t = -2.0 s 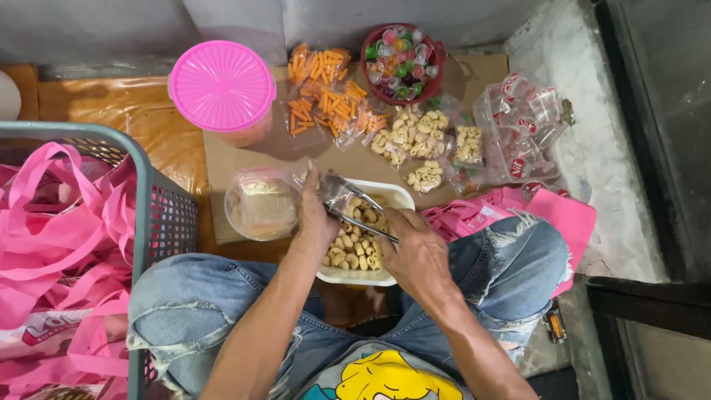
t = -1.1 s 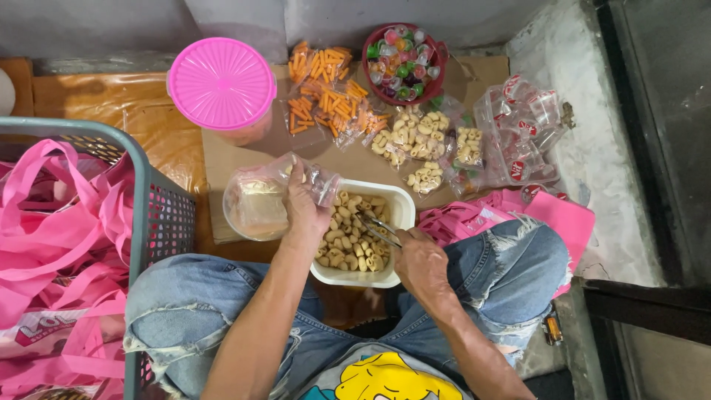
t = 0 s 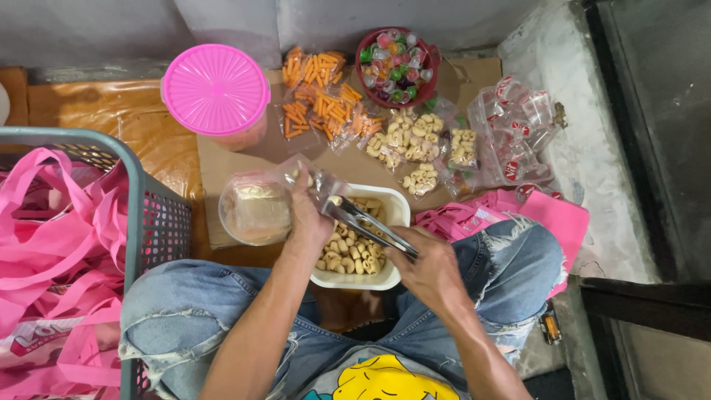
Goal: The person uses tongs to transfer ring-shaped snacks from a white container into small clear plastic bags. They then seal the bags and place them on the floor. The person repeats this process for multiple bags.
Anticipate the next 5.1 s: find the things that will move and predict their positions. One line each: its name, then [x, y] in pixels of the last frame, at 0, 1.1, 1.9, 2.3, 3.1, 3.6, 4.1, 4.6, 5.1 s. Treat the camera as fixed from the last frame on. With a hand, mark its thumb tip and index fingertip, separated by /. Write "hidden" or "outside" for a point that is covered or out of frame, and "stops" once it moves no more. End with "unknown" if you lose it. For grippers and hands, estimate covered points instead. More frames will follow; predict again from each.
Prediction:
metal tongs: [373, 228] [378, 235] [367, 225] [359, 216] [376, 227] [364, 226] [386, 210] [388, 214] [360, 209]
small clear plastic bag: [310, 183] [304, 178] [316, 181] [317, 179] [326, 184] [319, 182] [313, 179] stops
left hand: [298, 164]/[313, 172] [294, 161]/[299, 164] [305, 165]/[314, 169] [313, 168]/[328, 167] [319, 163]/[335, 160] [322, 166]/[326, 170] [307, 163]/[311, 170] [298, 161]/[301, 168] [301, 161]/[307, 165]
right hand: [387, 251]/[387, 233] [387, 250]/[394, 233] [385, 250]/[387, 225] [374, 242]/[377, 215] [385, 253]/[397, 219] [374, 258]/[380, 232] [412, 223]/[405, 218] [427, 238]/[414, 215] [385, 234]/[389, 209]

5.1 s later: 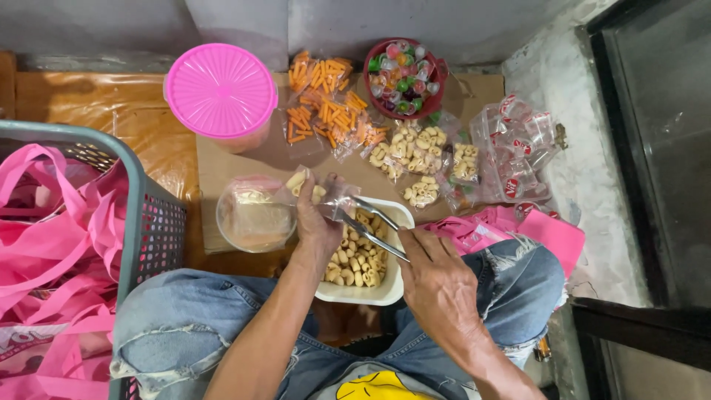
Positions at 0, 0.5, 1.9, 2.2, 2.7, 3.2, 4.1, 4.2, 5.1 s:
metal tongs: [374, 227] [390, 253] [412, 250] [393, 239] [400, 244] [380, 257] [410, 242] [402, 241] [389, 230]
small clear plastic bag: [319, 192] [318, 189] [318, 190] [326, 194] [328, 193] [321, 188] [321, 189] [324, 191] [336, 186]
left hand: [312, 172]/[318, 176] [302, 166]/[310, 172] [308, 170]/[310, 171] [318, 174]/[319, 177] [318, 172]/[325, 175] [322, 172]/[323, 177] [321, 174]/[327, 173] [325, 177]/[326, 174] [344, 183]/[345, 176]
right hand: [399, 254]/[405, 229] [405, 276]/[404, 252] [436, 280]/[438, 249] [419, 269]/[424, 239] [420, 277]/[428, 245] [409, 273]/[397, 257] [424, 277]/[431, 248] [415, 272]/[419, 247] [398, 253]/[407, 232]

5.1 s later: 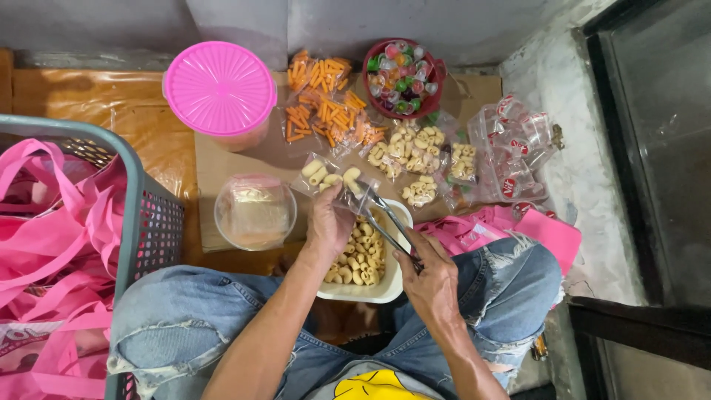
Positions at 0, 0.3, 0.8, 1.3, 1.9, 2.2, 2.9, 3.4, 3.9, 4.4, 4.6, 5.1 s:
metal tongs: [388, 227] [388, 230] [386, 230] [391, 236] [389, 235] [386, 236] [390, 233] [391, 232] [395, 230] [393, 238] [398, 241] [394, 233]
left hand: [342, 180]/[344, 173] [332, 179]/[330, 172] [341, 181]/[335, 174] [335, 177]/[336, 172] [339, 181]/[338, 173] [338, 179]/[338, 171] [345, 181]/[345, 179] [350, 188]/[344, 180] [352, 187]/[353, 187] [347, 181]/[344, 175] [349, 183]/[350, 175] [354, 187]/[354, 181]
right hand: [397, 250]/[406, 228] [399, 254]/[407, 231] [394, 255]/[403, 233] [401, 262]/[407, 242] [401, 264]/[411, 242] [395, 268]/[406, 243] [404, 259]/[415, 235] [401, 261]/[415, 235] [408, 253]/[416, 233] [405, 273]/[418, 244] [409, 269]/[418, 246] [407, 261]/[417, 234]

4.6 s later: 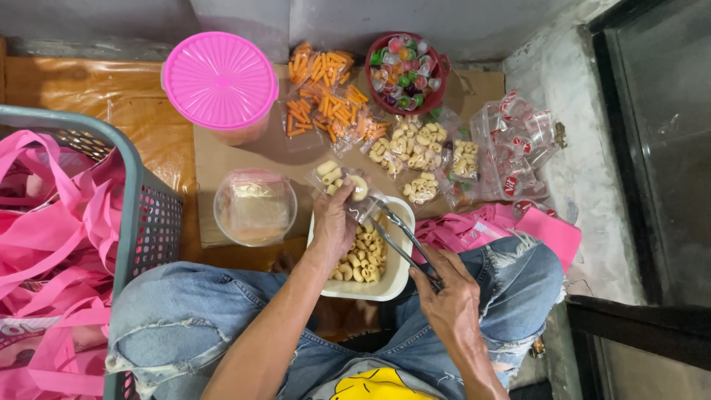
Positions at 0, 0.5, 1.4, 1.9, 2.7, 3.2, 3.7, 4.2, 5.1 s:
metal tongs: [402, 240] [398, 231] [385, 235] [387, 236] [369, 247] [377, 252] [391, 254] [387, 234] [369, 229]
small clear plastic bag: [345, 187] [346, 186] [348, 191] [331, 190] [313, 186] [314, 188] [314, 188] [321, 190] [333, 187]
left hand: [353, 180]/[354, 172] [358, 184]/[357, 178] [298, 177]/[350, 163] [304, 166]/[325, 199] [262, 176]/[304, 166] [267, 177]/[307, 165] [266, 177]/[306, 165] [280, 178]/[317, 169] [309, 168]/[346, 159]
right hand: [413, 268]/[423, 245] [411, 260]/[422, 233] [397, 265]/[404, 238] [399, 270]/[408, 238] [382, 269]/[384, 252] [390, 274]/[396, 262] [409, 276]/[409, 261] [402, 265]/[406, 240] [384, 259]/[392, 231]

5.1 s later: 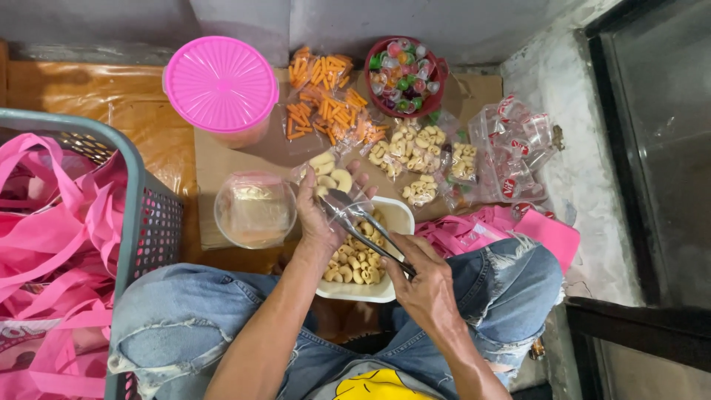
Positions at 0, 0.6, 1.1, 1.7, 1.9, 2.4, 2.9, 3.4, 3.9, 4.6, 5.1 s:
metal tongs: [369, 230] [388, 261] [369, 255] [386, 238] [376, 231] [390, 238] [366, 263] [383, 263] [388, 233] [395, 236] [378, 257]
small clear plastic bag: [333, 189] [318, 183] [320, 187] [321, 190] [327, 190] [328, 186] [320, 186] [320, 187] [327, 189] [328, 185] [323, 182]
left hand: [310, 169]/[347, 161] [299, 163]/[314, 162] [305, 165]/[316, 165] [308, 167]/[332, 166] [318, 168]/[345, 165] [323, 169]/[334, 164] [312, 166]/[319, 163] [313, 167]/[320, 162] [321, 169]/[340, 166] [320, 168]/[331, 160] [322, 166]/[326, 162]
right hand: [384, 260]/[392, 232] [405, 281]/[402, 257] [395, 272]/[388, 265] [422, 270]/[421, 247] [401, 260]/[406, 234] [409, 269]/[416, 236] [384, 283]/[384, 265] [403, 285]/[402, 258] [403, 260]/[412, 234] [412, 269]/[424, 241] [395, 279]/[392, 258]

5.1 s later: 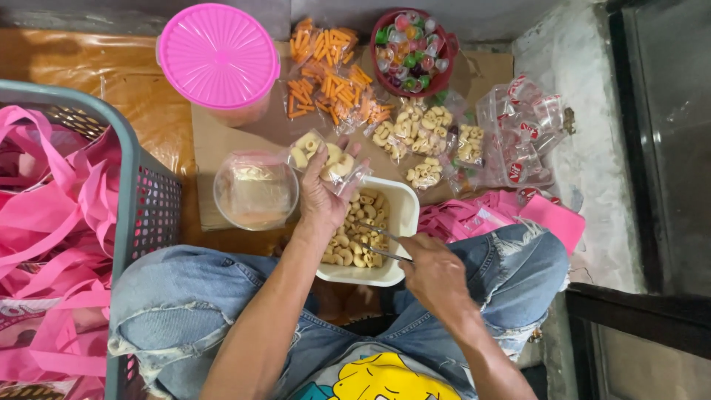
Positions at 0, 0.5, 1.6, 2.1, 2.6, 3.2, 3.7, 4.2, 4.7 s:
metal tongs: [382, 242] [372, 237] [409, 228] [394, 239] [372, 231] [381, 229] [377, 229] [367, 237] [372, 237]
left hand: [326, 147]/[330, 142] [320, 145]/[327, 139] [329, 155]/[345, 145] [278, 153]/[334, 132] [266, 151]/[317, 128] stops
right hand: [400, 265]/[397, 244] [394, 259]/[391, 242] [420, 256]/[424, 227] [406, 262]/[415, 235] [384, 253]/[385, 233] [397, 254]/[398, 232] [389, 251]/[390, 230] [388, 258]/[383, 248] [401, 264]/[395, 257]

